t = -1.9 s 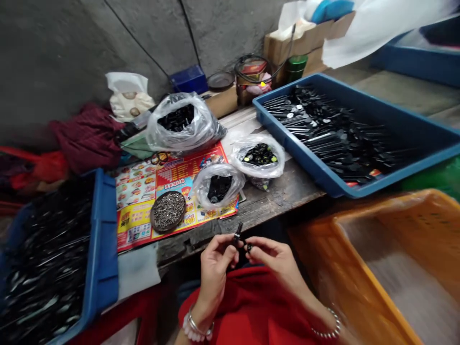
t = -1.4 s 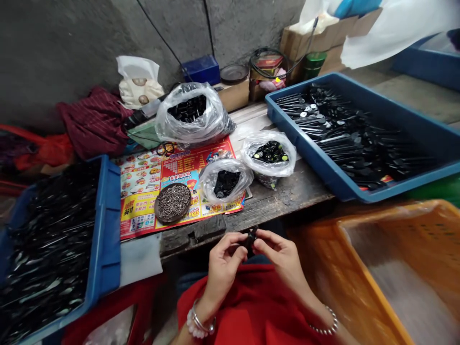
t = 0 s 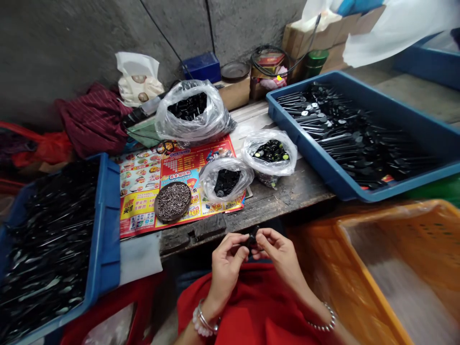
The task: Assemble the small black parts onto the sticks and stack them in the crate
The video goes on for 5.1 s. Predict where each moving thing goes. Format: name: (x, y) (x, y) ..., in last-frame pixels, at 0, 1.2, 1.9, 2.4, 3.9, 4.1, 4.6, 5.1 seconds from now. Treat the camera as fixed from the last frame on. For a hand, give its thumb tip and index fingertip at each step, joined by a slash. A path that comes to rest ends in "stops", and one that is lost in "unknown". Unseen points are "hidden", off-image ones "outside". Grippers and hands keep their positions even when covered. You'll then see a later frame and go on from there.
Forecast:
black plastic stick: (251, 242) (251, 240) (250, 241) (255, 239) (263, 240) (260, 239) (259, 242) (257, 246)
small black part with yellow-green dot: (253, 239) (253, 236) (252, 235) (257, 233) (264, 233) (262, 232) (260, 238) (258, 241)
left hand: (249, 248)/(250, 239) (249, 246)/(251, 239) (251, 244)/(247, 237) (256, 243)/(249, 234) (273, 244)/(256, 231) (267, 243)/(254, 231) (262, 246)/(257, 240) (257, 248)/(256, 243)
right hand: (257, 235)/(255, 238) (251, 244)/(254, 239) (255, 234)/(253, 230) (258, 232)/(257, 234) (264, 229)/(264, 229) (259, 235)/(263, 235) (261, 239)/(267, 251) (258, 239)/(258, 256)

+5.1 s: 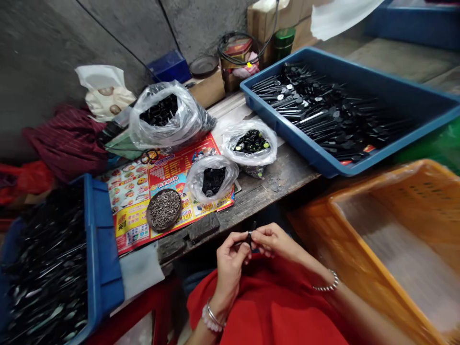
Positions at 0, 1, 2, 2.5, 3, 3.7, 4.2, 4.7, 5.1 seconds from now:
left hand: (250, 242)/(249, 237) (248, 238)/(245, 233) (249, 248)/(248, 238) (249, 250)/(245, 240) (249, 255)/(240, 242) (261, 265)/(243, 248) (260, 260)/(244, 247) (251, 252)/(243, 241) (247, 248)/(244, 234)
right hand: (248, 233)/(253, 249) (250, 236)/(250, 232) (251, 232)/(254, 229) (245, 246)/(239, 239) (248, 250)/(243, 246) (252, 245)/(245, 242) (252, 240)/(246, 236) stops

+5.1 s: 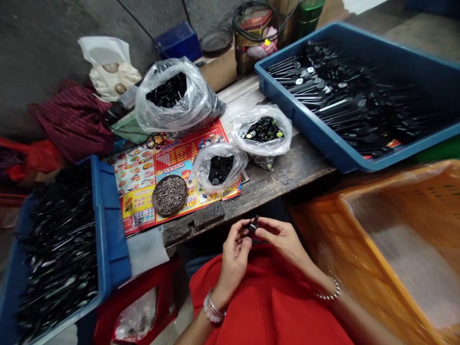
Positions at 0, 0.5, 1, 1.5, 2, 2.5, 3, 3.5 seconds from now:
black plastic stick: (252, 228) (257, 232) (254, 229) (262, 224) (255, 226) (256, 228) (259, 233) (262, 245)
small black part with yellow-green dot: (252, 227) (258, 231) (255, 227) (266, 220) (256, 223) (257, 226) (260, 229) (261, 236)
left hand: (251, 238)/(248, 223) (254, 242)/(256, 233) (254, 239)/(253, 228) (252, 240)/(253, 232) (248, 242)/(250, 234) (248, 244)/(246, 239) (245, 246)/(245, 241) (261, 258)/(246, 242)
right hand: (255, 230)/(251, 225) (260, 234)/(260, 240) (254, 231)/(253, 235) (255, 231)/(252, 225) (251, 237)/(246, 233) (252, 239)/(245, 238) (253, 241)/(248, 244) (262, 243)/(252, 238)

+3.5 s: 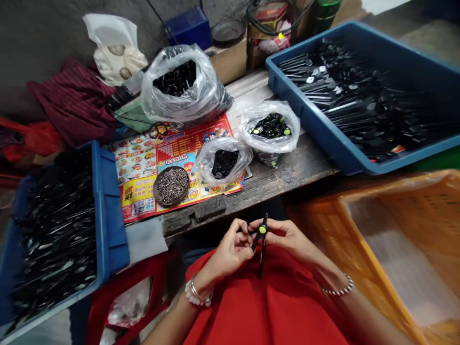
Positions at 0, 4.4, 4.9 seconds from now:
right hand: (264, 237)/(252, 232) (359, 139)/(361, 133) (369, 123)/(360, 122)

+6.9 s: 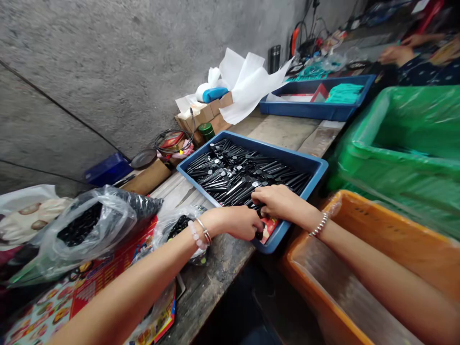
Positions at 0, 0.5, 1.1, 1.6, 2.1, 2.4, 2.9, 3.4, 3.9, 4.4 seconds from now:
left hand: (250, 230)/(262, 239) (251, 223)/(254, 228) (255, 230)/(255, 233) (243, 227)/(259, 235) (245, 204)/(253, 207) (221, 171)/(228, 172) (224, 187)/(227, 177) (228, 187)/(227, 178) (228, 190)/(227, 181) (212, 198)/(224, 198)
right hand: (265, 208)/(258, 206) (263, 207)/(256, 204) (265, 206)/(259, 206) (263, 207)/(261, 207) (263, 206)/(261, 207) (263, 204)/(260, 208) (263, 208)/(260, 208) (264, 212)/(262, 209) (264, 210)/(262, 214) (268, 210)/(265, 212)

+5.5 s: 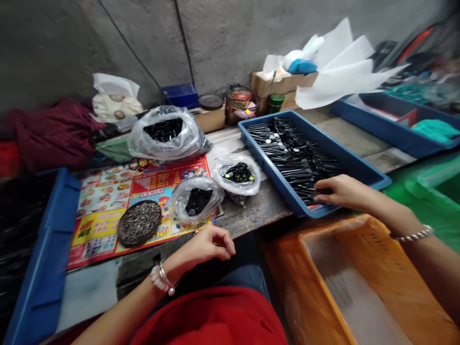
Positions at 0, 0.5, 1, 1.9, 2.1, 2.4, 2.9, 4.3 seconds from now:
black stick with fitted clip: hidden hidden (312, 190) (260, 245) (250, 274) (248, 279) (259, 274) (245, 283)
left hand: (232, 262)/(232, 257) (229, 267)/(231, 265) (219, 273)/(218, 273) (217, 274)/(221, 271) (219, 279)/(222, 276) (221, 277)/(224, 274) (225, 284)/(224, 280) (230, 289)/(229, 294)

